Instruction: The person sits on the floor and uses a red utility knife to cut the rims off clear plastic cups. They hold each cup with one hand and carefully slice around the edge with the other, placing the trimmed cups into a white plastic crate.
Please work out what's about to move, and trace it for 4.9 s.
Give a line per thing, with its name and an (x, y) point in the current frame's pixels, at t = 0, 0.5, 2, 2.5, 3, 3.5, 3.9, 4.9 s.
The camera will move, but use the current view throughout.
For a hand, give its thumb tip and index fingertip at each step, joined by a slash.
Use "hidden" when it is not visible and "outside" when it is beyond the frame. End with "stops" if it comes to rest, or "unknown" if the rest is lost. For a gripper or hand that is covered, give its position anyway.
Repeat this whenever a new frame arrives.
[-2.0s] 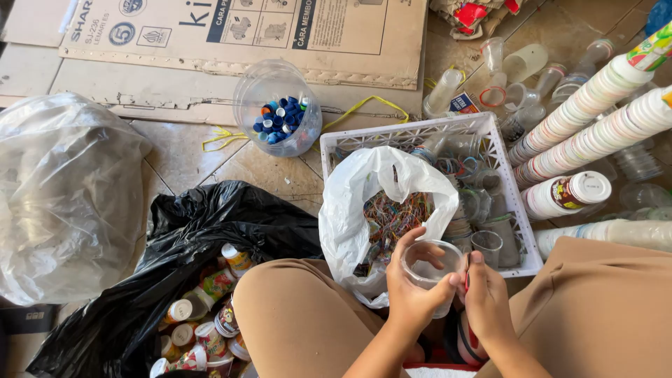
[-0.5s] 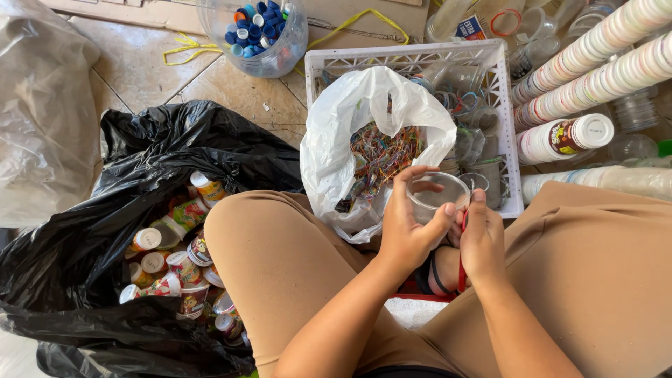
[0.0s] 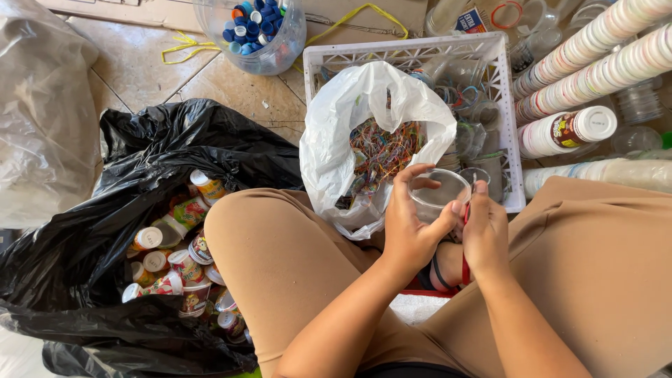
red utility knife: (465, 242) (464, 246) (460, 248) (464, 248) (465, 255) stops
left hand: (460, 204)/(427, 167) (467, 205)/(425, 182) (459, 203)/(422, 152) (452, 203)/(436, 162) (455, 201)/(439, 165) (465, 198)/(449, 157) (448, 197)/(407, 147) (464, 198)/(417, 157)
right hand: (479, 186)/(463, 227) (472, 190)/(454, 228) (470, 188)/(452, 229) (477, 183)/(458, 226) (467, 191)/(447, 236) (473, 188)/(448, 226) (476, 187)/(457, 226) (474, 181)/(457, 222)

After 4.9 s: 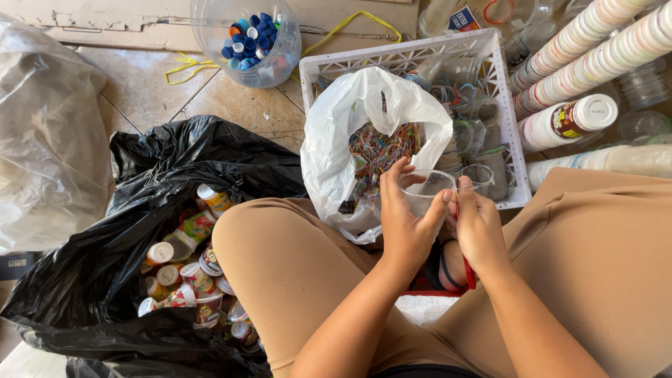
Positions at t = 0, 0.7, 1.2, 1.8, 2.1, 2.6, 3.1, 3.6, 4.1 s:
red utility knife: (464, 252) (465, 258) (462, 241) (459, 241) (445, 238) (424, 238) (421, 249) outside outside
clear plastic cup: (428, 194) (428, 195) (430, 194) (414, 191) (397, 184) (343, 178) (375, 182) outside outside
left hand: (453, 195)/(406, 158) (455, 194)/(401, 159) (450, 208)/(413, 157) (440, 210)/(400, 162) (422, 191)/(379, 153) (343, 159)/(317, 151) (333, 175)/(348, 155) (342, 185)/(360, 150) (334, 183)/(350, 156)
right hand: (466, 178)/(452, 219) (463, 183)/(450, 224) (478, 182)/(455, 222) (448, 204)/(444, 211) (434, 199)/(430, 211) (412, 184)/(409, 184) (414, 196)/(411, 188) outside outside

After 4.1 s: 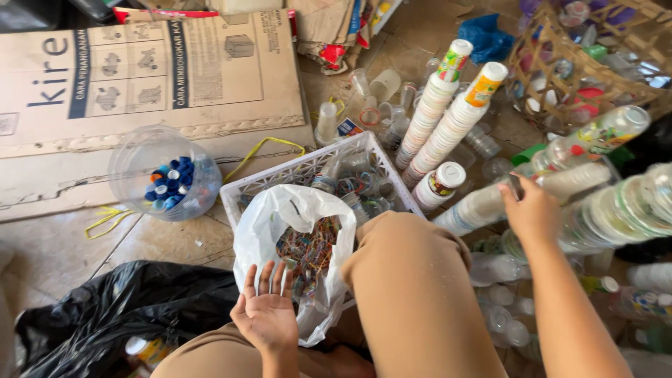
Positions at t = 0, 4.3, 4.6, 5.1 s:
red utility knife: (517, 189) (373, 282) (398, 284) (386, 284)
clear plastic cup: hidden (308, 289) (339, 290) (339, 280)
left hand: (242, 295)/(254, 264) (328, 314)/(308, 288) (359, 311)/(325, 276) (330, 296)/(323, 277)
right hand: (502, 189)/(515, 177) (357, 283)/(359, 277) (372, 285)/(371, 276) (364, 289)/(367, 279)

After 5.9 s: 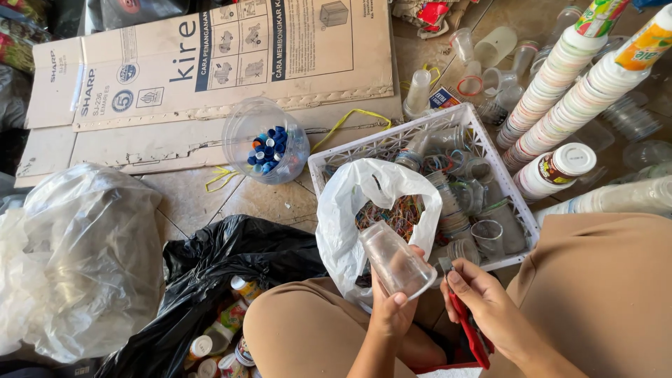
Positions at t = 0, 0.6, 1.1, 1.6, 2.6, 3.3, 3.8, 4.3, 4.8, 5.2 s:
red utility knife: (463, 315) (462, 332) (458, 334) (463, 332) (458, 333) (461, 337) (465, 335) (463, 331) (469, 314) (464, 296)
clear plastic cup: (397, 260) (391, 262) (392, 260) (393, 259) (392, 260) (390, 259) (395, 253) (392, 250) (354, 240) (400, 248)
left hand: (403, 298)/(387, 240) (380, 295)/(399, 246) (385, 295)/(392, 242) (388, 293)/(388, 241) (385, 289)/(392, 242) (392, 291)/(361, 234) (398, 284)/(362, 230) (402, 278)/(354, 233) (376, 261)/(326, 229) (381, 265)/(406, 241)
right hand: (452, 276)/(445, 285) (442, 285)/(437, 301) (441, 285)/(436, 306) (444, 283)/(440, 300) (438, 278)/(434, 298) (436, 280)/(434, 297) (438, 277)/(438, 296) (439, 282)/(436, 299) (434, 285)/(438, 271) (439, 288)/(437, 268)

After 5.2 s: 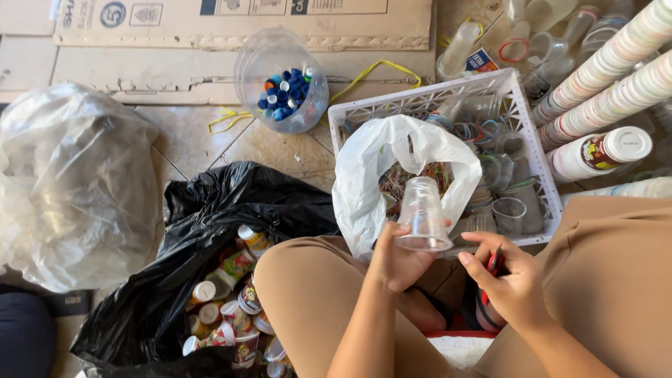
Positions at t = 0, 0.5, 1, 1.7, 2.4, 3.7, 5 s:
red utility knife: (490, 273) (484, 276) (473, 281) (484, 270) (476, 297) (483, 302) (473, 294)
clear plastic cup: (423, 215) (433, 218) (424, 215) (440, 223) (411, 211) (421, 216) (412, 208)
left hand: (402, 231)/(429, 209) (415, 239)/(433, 204) (398, 219)/(439, 206) (412, 221)/(449, 214) (392, 236)/(396, 182) (416, 246)/(380, 183) (419, 232)/(371, 192)
right hand: (464, 261)/(464, 241) (460, 262)/(462, 252) (466, 257)/(459, 239) (467, 251)/(468, 241) (465, 254)/(454, 255) (465, 255)/(452, 265) (459, 246)/(448, 251)

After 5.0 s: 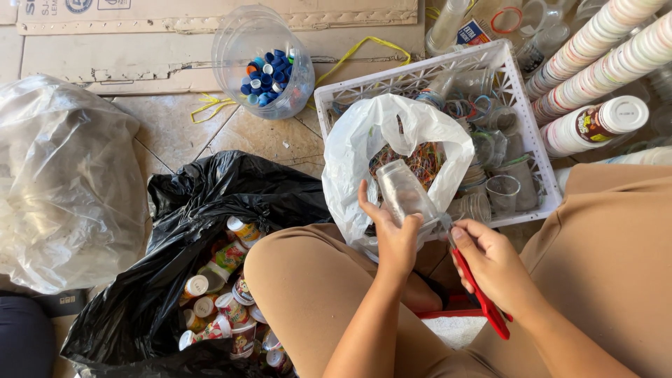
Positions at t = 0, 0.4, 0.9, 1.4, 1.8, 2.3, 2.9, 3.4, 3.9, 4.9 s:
red utility knife: (472, 281) (472, 277) (473, 276) (475, 280) (480, 279) (477, 277) (477, 262) (478, 222) (473, 244) (476, 263)
clear plastic cup: (406, 195) (404, 195) (411, 189) (412, 191) (412, 191) (412, 192) (414, 193) (363, 181) (403, 195) (407, 199)
left hand: (415, 220)/(363, 180) (413, 212)/(365, 183) (412, 211)/(404, 177) (423, 213)/(403, 179) (424, 213)/(397, 178) (416, 215)/(397, 174) (429, 212)/(382, 171) (371, 188)/(337, 178) (384, 194)/(411, 186) (408, 215)/(405, 182)
right hand: (456, 232)/(445, 238) (460, 227)/(448, 229) (461, 225)/(448, 229) (456, 226)/(443, 234) (458, 223)/(438, 231) (459, 227)/(446, 226) (458, 222)/(457, 222) (440, 206)/(456, 180) (440, 224)/(439, 199) (464, 218)/(451, 222)

